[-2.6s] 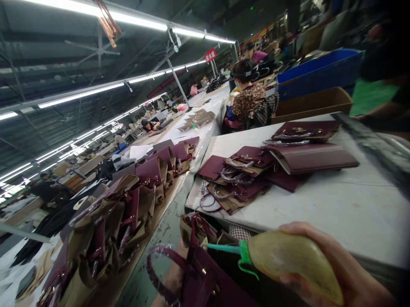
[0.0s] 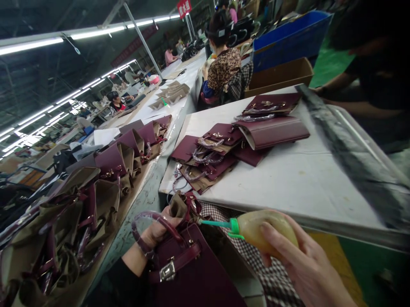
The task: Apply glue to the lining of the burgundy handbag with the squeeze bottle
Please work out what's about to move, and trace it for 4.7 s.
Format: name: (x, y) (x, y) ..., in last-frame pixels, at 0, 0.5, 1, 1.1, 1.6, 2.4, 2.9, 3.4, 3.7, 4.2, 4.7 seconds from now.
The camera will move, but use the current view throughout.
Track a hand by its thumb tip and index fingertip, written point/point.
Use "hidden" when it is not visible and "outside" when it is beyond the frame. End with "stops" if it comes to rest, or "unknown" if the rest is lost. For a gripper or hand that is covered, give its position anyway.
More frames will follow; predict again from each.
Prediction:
burgundy handbag with olive lining: (195, 269) (192, 266) (192, 265) (192, 265) (196, 265) (196, 270) (192, 273) (200, 276) (202, 278) stops
yellow glue squeeze bottle with green nozzle: (263, 230) (254, 241) (256, 221) (249, 211) (286, 207) (263, 232) (278, 229) (276, 224) (280, 232) (297, 258) (304, 274)
left hand: (187, 222)/(190, 212) (186, 223)/(189, 217) (188, 223)/(192, 214) (189, 223)/(192, 215) (181, 225)/(183, 218) (182, 224)/(187, 214) (193, 220)/(197, 212) (199, 219)/(201, 210) (199, 219)/(202, 207) (199, 221)/(203, 208) (198, 222)/(202, 211)
right hand: (264, 228)/(258, 218) (256, 235)/(249, 228) (242, 223)/(243, 197) (232, 218)/(231, 186) (291, 200)/(271, 198) (261, 238)/(265, 213) (273, 234)/(275, 208) (269, 228)/(272, 204) (270, 236)/(270, 212) (284, 259)/(282, 234) (291, 278)/(283, 248)

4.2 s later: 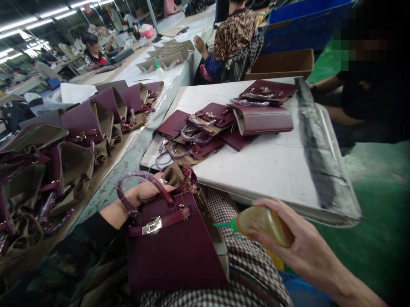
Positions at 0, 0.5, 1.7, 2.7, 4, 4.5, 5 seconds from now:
burgundy handbag with olive lining: (174, 240) (175, 241) (175, 247) (172, 249) (158, 260) (166, 238) hidden
yellow glue squeeze bottle with green nozzle: (261, 226) (262, 237) (264, 229) (249, 238) (250, 249) (298, 233) (264, 230)
left hand: (179, 192)/(184, 181) (178, 193)/(183, 184) (171, 211)/(175, 204) (171, 209)/(177, 201) (170, 215)/(173, 201) (156, 197)/(163, 186) unknown
right hand: (250, 227)/(254, 207) (251, 240)/(251, 218) (256, 229)/(257, 213) (256, 214)/(217, 219) (265, 225)/(221, 218) (302, 230)/(289, 208) (255, 229)/(255, 212)

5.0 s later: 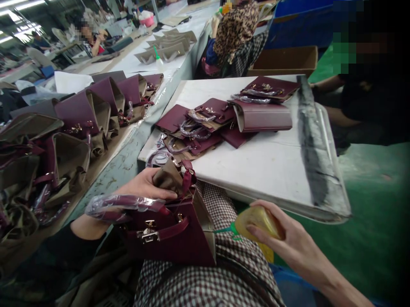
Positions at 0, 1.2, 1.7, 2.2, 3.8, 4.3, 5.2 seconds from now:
burgundy handbag with olive lining: hidden (176, 232) (175, 204) (171, 203) (156, 228) (174, 206) (174, 208)
yellow glue squeeze bottle with green nozzle: (258, 224) (253, 222) (266, 207) (266, 214) hidden (269, 205) (249, 196)
right hand: (249, 223)/(250, 207) (250, 218)/(249, 209) (265, 204)/(266, 197) (277, 201)/(247, 201) unknown

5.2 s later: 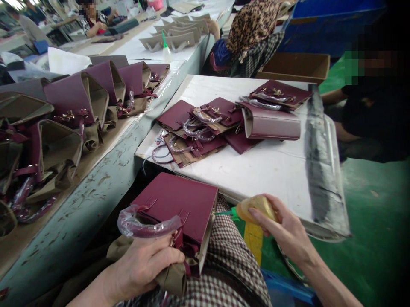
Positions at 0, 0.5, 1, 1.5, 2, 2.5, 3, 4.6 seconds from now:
burgundy handbag with olive lining: (174, 222) (177, 221) (179, 223) (178, 221) (176, 221) (177, 220) (178, 220) (167, 251)
yellow glue squeeze bottle with green nozzle: (255, 211) (250, 217) (252, 243) (255, 240) (257, 240) (256, 232) (252, 227) outside
left hand: (174, 259)/(183, 258) (175, 261)/(183, 259) (167, 256)/(181, 258) (168, 258)/(182, 259) (165, 253)/(181, 254) (166, 252)/(181, 255) (170, 252)/(182, 255) (125, 228)/(130, 213)
right hand: (252, 208)/(256, 200) (247, 211)/(248, 208) (250, 237)/(246, 225) (255, 234)/(254, 222) (257, 235)/(254, 223) (254, 229)/(257, 217) (251, 226)/(254, 213) (281, 292)/(231, 268)

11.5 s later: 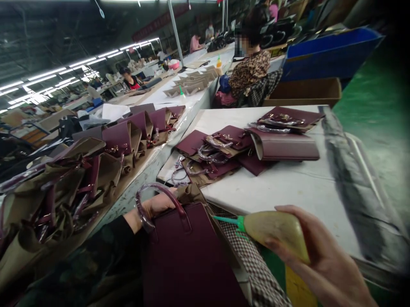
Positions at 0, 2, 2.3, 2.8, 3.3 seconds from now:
burgundy handbag with olive lining: (189, 256) (194, 260) (195, 261) (188, 244) (192, 262)
yellow glue squeeze bottle with green nozzle: (274, 233) (302, 280) (302, 275) (307, 261) (275, 252)
left hand: (185, 213)/(191, 205) (190, 217)/(196, 208) (189, 219)/(200, 209) (193, 225)/(207, 218) (179, 253)/(182, 257)
right hand: (269, 239)/(277, 212) (289, 284)/(288, 249) (290, 282)/(290, 250) (303, 259)/(299, 239) (267, 254)/(271, 236)

